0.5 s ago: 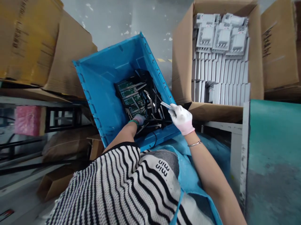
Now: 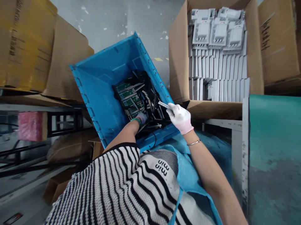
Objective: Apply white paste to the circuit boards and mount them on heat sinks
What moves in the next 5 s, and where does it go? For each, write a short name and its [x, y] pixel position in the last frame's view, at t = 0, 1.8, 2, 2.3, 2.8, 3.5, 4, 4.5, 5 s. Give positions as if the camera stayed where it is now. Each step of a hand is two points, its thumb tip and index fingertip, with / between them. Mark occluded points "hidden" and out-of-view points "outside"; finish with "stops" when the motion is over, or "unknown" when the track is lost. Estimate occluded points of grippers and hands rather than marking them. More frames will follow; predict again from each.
silver metal bar: [164, 105] [164, 105] [164, 103] [158, 101] [163, 103] [164, 106] [163, 106] [156, 110] [156, 110]
stack of green and orange circuit boards: hidden hidden [135, 120] [123, 107] [148, 107] [154, 113] [154, 114] [138, 103] [140, 102]
right hand: [168, 109]/[169, 104] [168, 109]/[169, 104] [169, 109]/[168, 104] [159, 109]/[159, 105] [159, 107]/[156, 111] [157, 110]/[155, 111] [157, 110]/[155, 111] [157, 113]/[155, 108] [158, 114]/[157, 109]

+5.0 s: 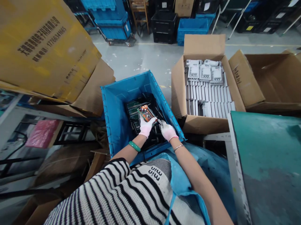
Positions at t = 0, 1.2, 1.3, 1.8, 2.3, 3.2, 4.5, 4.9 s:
silver metal bar: [160, 122] [164, 123] [164, 122] [165, 123] [165, 119] [167, 120] hidden hidden
stack of green and orange circuit boards: [148, 114] [146, 115] [143, 115] [153, 124] [149, 127] [150, 124] [296, 194] [288, 197]
left hand: [155, 118]/[145, 112] [152, 117]/[144, 111] [150, 118]/[142, 110] [154, 133]/[158, 119] [144, 130]/[152, 120] [148, 128]/[155, 117] outside/[299, 175] [217, 110]/[218, 104]

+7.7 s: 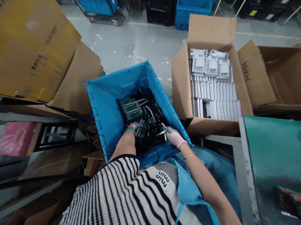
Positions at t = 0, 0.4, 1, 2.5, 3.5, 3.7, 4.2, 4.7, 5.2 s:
silver metal bar: [164, 127] [164, 126] [168, 123] [170, 122] [165, 125] [165, 125] [164, 128] [168, 125] [169, 126]
stack of green and orange circuit boards: hidden hidden [141, 114] [162, 128] [151, 117] [152, 117] [148, 120] [150, 119] [158, 134]
right hand: [166, 132]/[162, 129] [166, 131]/[162, 130] [167, 129]/[163, 126] [166, 126]/[164, 128] [167, 129]/[164, 125] [167, 128]/[165, 125] [164, 131]/[160, 126] [167, 128]/[164, 124] [163, 131]/[165, 122]

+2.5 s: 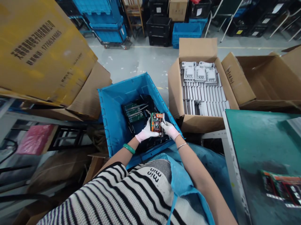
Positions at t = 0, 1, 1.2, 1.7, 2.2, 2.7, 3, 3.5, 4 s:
silver metal bar: [164, 119] [160, 122] [161, 123] [159, 125] [163, 123] [163, 123] [162, 123] [162, 123] hidden
stack of green and orange circuit boards: [157, 124] [147, 115] [148, 115] [144, 116] [146, 115] [151, 125] [147, 125] [147, 125] [171, 107]
left hand: [158, 133]/[152, 116] [157, 119]/[142, 111] [157, 119]/[143, 111] [151, 117]/[142, 111] [153, 119]/[140, 109] [148, 133]/[154, 117] [142, 129]/[149, 117] [145, 128]/[151, 117] [164, 110]/[171, 98]
right hand: [160, 122]/[159, 124] [161, 125]/[159, 123] [162, 124]/[160, 123] [159, 127]/[156, 123] [161, 125]/[159, 122] [158, 127]/[160, 120] [160, 126]/[160, 123] [161, 127]/[158, 121] [164, 121]/[160, 118]

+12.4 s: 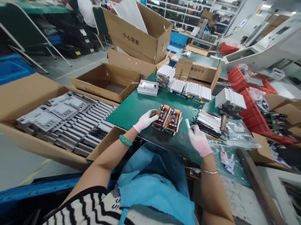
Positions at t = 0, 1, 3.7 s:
stack of green and orange circuit boards: [162, 117] [167, 118] outside
stack of green and orange circuit boards: [174, 121] [179, 122] [147, 142]
left hand: [158, 116]/[157, 112] [166, 123]/[165, 114] outside
right hand: [189, 130]/[187, 130] [178, 130]/[181, 127] unknown

